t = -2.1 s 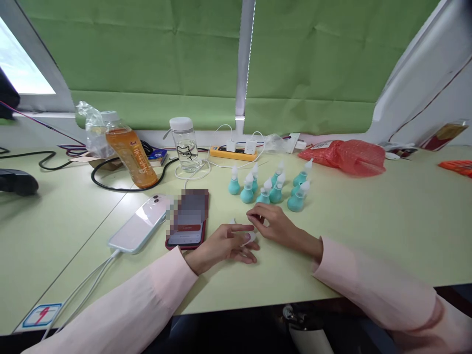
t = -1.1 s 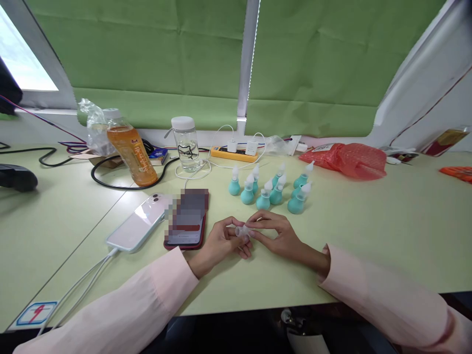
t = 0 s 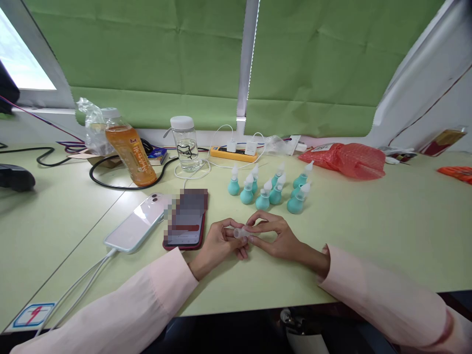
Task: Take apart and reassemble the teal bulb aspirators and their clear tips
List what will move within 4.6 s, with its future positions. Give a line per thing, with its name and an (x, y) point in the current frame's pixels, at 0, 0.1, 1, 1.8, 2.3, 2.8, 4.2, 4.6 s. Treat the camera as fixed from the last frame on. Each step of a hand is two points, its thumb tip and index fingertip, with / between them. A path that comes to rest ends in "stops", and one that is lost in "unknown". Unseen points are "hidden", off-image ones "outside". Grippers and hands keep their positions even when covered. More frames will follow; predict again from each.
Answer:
clear aspirator chamber: (241, 233) (241, 233) (246, 233) (247, 238) (248, 240) (248, 241) (245, 235) (244, 236)
left hand: (256, 238)/(246, 233) (256, 238)/(246, 233) (258, 239)/(248, 233) (260, 241)/(256, 239) (260, 245)/(254, 244) (260, 246)/(254, 245) (248, 239)/(245, 234) (245, 239)/(244, 234)
right hand: (251, 238)/(242, 234) (250, 239)/(242, 235) (252, 234)/(250, 223) (249, 238)/(251, 248) (249, 240)/(250, 252) (248, 242)/(246, 253) (340, 163)/(341, 154) (319, 172)/(325, 167)

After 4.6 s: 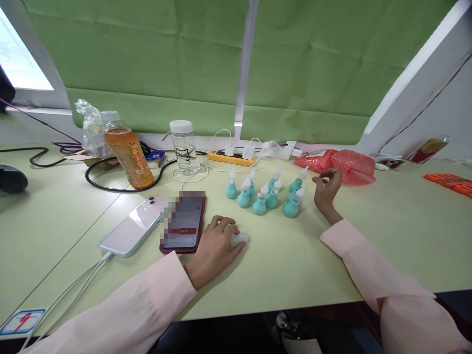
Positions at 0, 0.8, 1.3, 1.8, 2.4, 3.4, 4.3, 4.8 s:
teal aspirator bulb: (291, 198) (333, 165) (258, 232) (259, 238) (262, 239) (264, 231) (261, 238) (261, 243)
clear aspirator chamber: (240, 239) (234, 227) (239, 226) (241, 233) (245, 238) (252, 227) (251, 238) (250, 243)
translucent white nozzle tip: hidden hidden hidden (222, 218) (222, 218) (232, 223) (241, 236) (241, 242)
left hand: (241, 243)/(240, 237) (235, 230)/(237, 225) (242, 228)/(243, 224) (247, 235)/(248, 233) (249, 244)/(254, 239) (237, 225)/(238, 216) (248, 242)/(248, 236) (250, 248)/(249, 240)
right hand: (314, 177)/(319, 173) (336, 167)/(341, 167) (250, 238)/(247, 232) (255, 240)/(256, 240) (256, 255)/(255, 249) (259, 234)/(264, 237) (261, 238)/(263, 240) (257, 243)/(262, 246)

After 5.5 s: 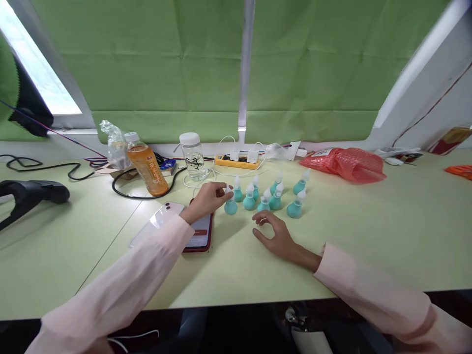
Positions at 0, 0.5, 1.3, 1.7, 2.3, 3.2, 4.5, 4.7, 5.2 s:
teal aspirator bulb: (263, 207) (263, 207) (263, 207) (261, 206) (246, 233) (242, 228) (255, 233) stops
clear aspirator chamber: (265, 201) (265, 201) (265, 201) (256, 193) (246, 221) (245, 216) (248, 213) stops
translucent white nozzle tip: (267, 194) (267, 194) (267, 194) (253, 181) (245, 210) (246, 202) (243, 199) stops
left hand: (234, 193)/(231, 196) (226, 203)/(229, 195) (257, 241)/(257, 217) (258, 245)/(264, 226) (251, 228)/(253, 215) (250, 227)/(255, 219) (244, 222)/(249, 219) stops
right hand: (256, 230)/(255, 222) (262, 222)/(260, 218) (261, 221)/(261, 221) (257, 208)/(262, 202) (249, 242)/(248, 234) (248, 213)/(247, 203) (249, 224)/(251, 231) stops

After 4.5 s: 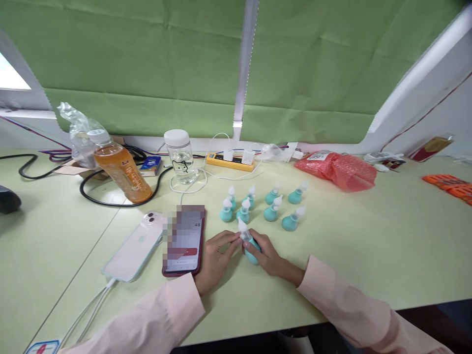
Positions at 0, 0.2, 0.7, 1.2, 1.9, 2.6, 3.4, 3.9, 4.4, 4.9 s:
teal aspirator bulb: (251, 252) (252, 252) (251, 249) (253, 247) (253, 244) (254, 247) (257, 244) (254, 255) (261, 244) (254, 251)
clear aspirator chamber: (246, 236) (245, 236) (245, 236) (245, 237) (245, 236) (246, 239) (249, 239) (246, 250) (253, 239) (240, 246)
translucent white nozzle tip: (243, 226) (241, 227) (241, 227) (241, 229) (243, 228) (248, 231) (253, 234) (249, 248) hidden hidden
left hand: (240, 242)/(246, 238) (240, 240)/(245, 239) (239, 239)/(243, 238) (239, 240)/(240, 242) (238, 240)/(239, 241) (240, 244)/(239, 247) (235, 241)/(235, 242) (234, 233)/(231, 258) (231, 240)/(237, 232) (243, 244)/(237, 256)
right hand: (245, 243)/(246, 248) (244, 241)/(244, 247) (243, 242)/(244, 244) (243, 244)/(246, 247) (244, 243)/(246, 245) (244, 245)/(248, 246) (247, 245)/(243, 241) (245, 257)/(244, 256) (251, 245)/(251, 237) (243, 255)/(241, 245)

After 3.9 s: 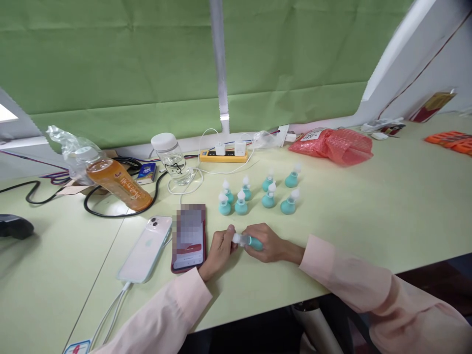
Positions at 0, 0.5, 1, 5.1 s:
teal aspirator bulb: (255, 243) (260, 232) (254, 240) (248, 220)
clear aspirator chamber: (244, 240) (250, 228) (238, 237) hidden
translucent white nozzle tip: (237, 238) hidden hidden (234, 224)
teal aspirator bulb: (268, 201) (268, 201) (268, 201) (260, 188)
clear aspirator chamber: (271, 194) (271, 194) (271, 194) (251, 181)
translucent white nozzle tip: (272, 188) (272, 188) (272, 188) (246, 179)
left hand: (233, 225)/(233, 249) (233, 232)/(238, 224) (242, 234)/(239, 246) unknown
right hand: (247, 246)/(245, 245) (251, 234)/(250, 226) (244, 245)/(241, 236) (260, 197)/(255, 197)

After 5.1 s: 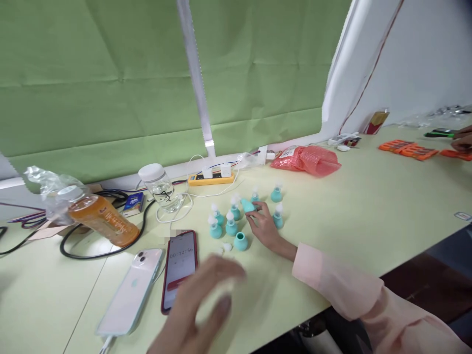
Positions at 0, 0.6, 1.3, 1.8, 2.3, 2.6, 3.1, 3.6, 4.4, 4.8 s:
teal aspirator bulb: (249, 206) (240, 256) (244, 272) (249, 255) (248, 267) stops
clear aspirator chamber: (240, 201) (219, 260) (240, 259) (243, 248) (238, 255) (237, 254) (235, 255) (236, 254) (237, 253) (239, 251)
translucent white nozzle tip: (234, 200) hidden hidden hidden (204, 252) stops
right hand: (249, 216)/(245, 216) (247, 276)/(249, 268) (240, 263)/(244, 260) (243, 254)/(242, 247) (236, 265)/(238, 260) (235, 267)/(238, 261) (236, 256)/(240, 266) (236, 258)/(242, 265) (239, 257)/(241, 261) (240, 256)/(243, 260)

